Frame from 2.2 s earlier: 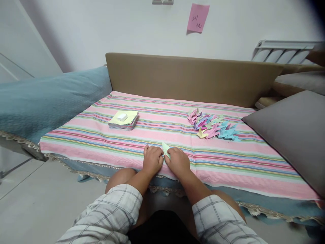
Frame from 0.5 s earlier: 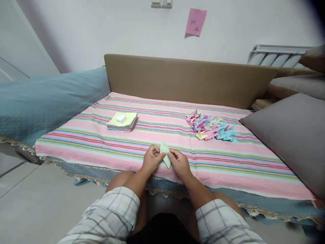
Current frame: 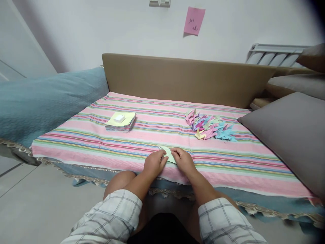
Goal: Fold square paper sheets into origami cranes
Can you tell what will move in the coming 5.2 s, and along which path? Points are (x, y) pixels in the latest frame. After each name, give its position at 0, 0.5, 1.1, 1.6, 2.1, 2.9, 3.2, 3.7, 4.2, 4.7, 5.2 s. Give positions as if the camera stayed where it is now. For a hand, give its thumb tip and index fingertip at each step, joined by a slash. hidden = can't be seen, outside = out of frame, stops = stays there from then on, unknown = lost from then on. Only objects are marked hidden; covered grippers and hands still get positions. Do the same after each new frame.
left hand: (167, 157)/(166, 156) (168, 160)/(174, 156) (168, 160)/(171, 158) (169, 156)/(171, 155) (167, 158)/(171, 157) (169, 156)/(168, 158) (170, 156)/(168, 155) (168, 156)/(172, 156) (165, 160)/(172, 158) (163, 158)/(168, 157) (152, 152)/(157, 149)
right hand: (172, 152)/(170, 151) (174, 151)/(171, 150) (174, 159)/(172, 157) (176, 155)/(173, 156) (175, 160)/(173, 158) (175, 156)/(175, 159) (175, 156)/(175, 153) (175, 158)/(172, 157) (175, 160)/(172, 160) (172, 162)/(169, 155) (170, 160)/(169, 157)

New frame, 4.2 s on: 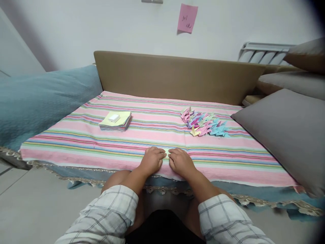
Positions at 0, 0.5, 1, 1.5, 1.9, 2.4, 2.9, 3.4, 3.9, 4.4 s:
left hand: (161, 158)/(168, 156) (159, 157)/(164, 155) (148, 151)/(153, 148) (149, 149)/(152, 142) (160, 149)/(160, 144) (160, 150)/(157, 149) (162, 153)/(164, 152) (162, 157)/(168, 155) (164, 157)/(166, 158) (164, 156)/(166, 154)
right hand: (170, 158)/(167, 158) (168, 160)/(165, 153) (166, 158)/(165, 155) (167, 155)/(166, 154) (170, 146)/(167, 148) (164, 152)/(165, 150) (169, 149)/(171, 145) (173, 151)/(172, 150) (171, 156)/(167, 156) (168, 154)/(167, 154)

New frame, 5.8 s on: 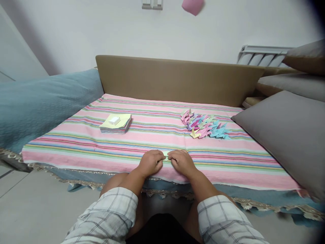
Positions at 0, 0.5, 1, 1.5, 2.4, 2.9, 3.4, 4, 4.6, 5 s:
light green folded origami paper: (167, 157) (166, 157) (166, 157) (166, 156) (165, 155) (165, 155) (167, 155) (168, 154) (162, 154) (165, 149)
left hand: (163, 160)/(167, 159) (166, 159)/(165, 160) (165, 158)/(163, 158) (164, 157)/(166, 155) (161, 157)/(165, 157) (159, 158)/(164, 160) (159, 162)/(166, 156) (160, 166)/(168, 159) (153, 155)/(156, 148) (159, 154)/(156, 143)
right hand: (172, 158)/(168, 159) (168, 158)/(167, 159) (168, 157)/(168, 159) (168, 157)/(167, 155) (168, 158)/(166, 159) (170, 160)/(166, 159) (173, 163)/(165, 160) (177, 159)/(171, 156) (167, 158)/(167, 158) (170, 150)/(167, 151)

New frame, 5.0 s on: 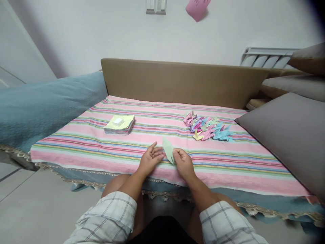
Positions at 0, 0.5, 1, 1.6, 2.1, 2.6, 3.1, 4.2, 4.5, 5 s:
light green folded origami paper: (168, 150) (166, 152) (167, 160) stops
left hand: (162, 155)/(159, 144) (166, 155)/(165, 155) (163, 163)/(168, 161) (164, 159)/(167, 160) (166, 160)/(166, 159) (165, 156)/(164, 158) (165, 161)/(165, 159) (164, 156)/(161, 160) (164, 156)/(162, 159) (165, 157)/(167, 153)
right hand: (174, 151)/(170, 152) (170, 154)/(168, 152) (173, 159)/(168, 160) (172, 160)/(168, 159) (171, 157)/(170, 158) (169, 156)/(170, 157) (170, 159)/(170, 158) (169, 155)/(171, 160) (169, 156)/(171, 160) (170, 156)/(167, 152)

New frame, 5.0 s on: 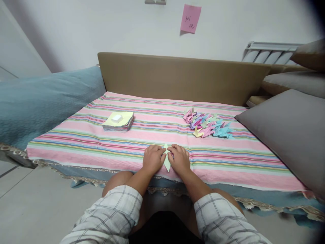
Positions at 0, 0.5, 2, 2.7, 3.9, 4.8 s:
left hand: (165, 154)/(167, 150) (165, 155)/(166, 148) (163, 152)/(161, 146) (165, 162)/(170, 158) (167, 156)/(165, 158) (167, 157)/(170, 154)
right hand: (170, 153)/(167, 149) (169, 154)/(166, 148) (168, 152)/(171, 149) (174, 155)/(170, 155) (171, 155)/(172, 158) (171, 156)/(168, 152)

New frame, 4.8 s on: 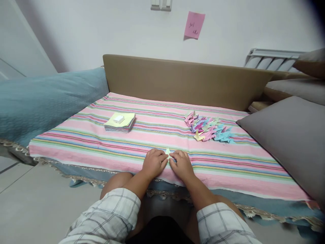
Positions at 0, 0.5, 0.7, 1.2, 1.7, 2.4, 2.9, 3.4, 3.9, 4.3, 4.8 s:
light green folded origami paper: (168, 155) (168, 154) (168, 155) (167, 154) (164, 150) (166, 152) (164, 149) (163, 153) (167, 153) stops
left hand: (167, 160)/(170, 157) (167, 160)/(167, 155) (167, 160)/(166, 158) (164, 159)/(165, 152) (166, 157)/(161, 146) (167, 157)/(161, 144) (166, 153)/(160, 147) (166, 152)/(163, 157) (167, 159)/(167, 155) stops

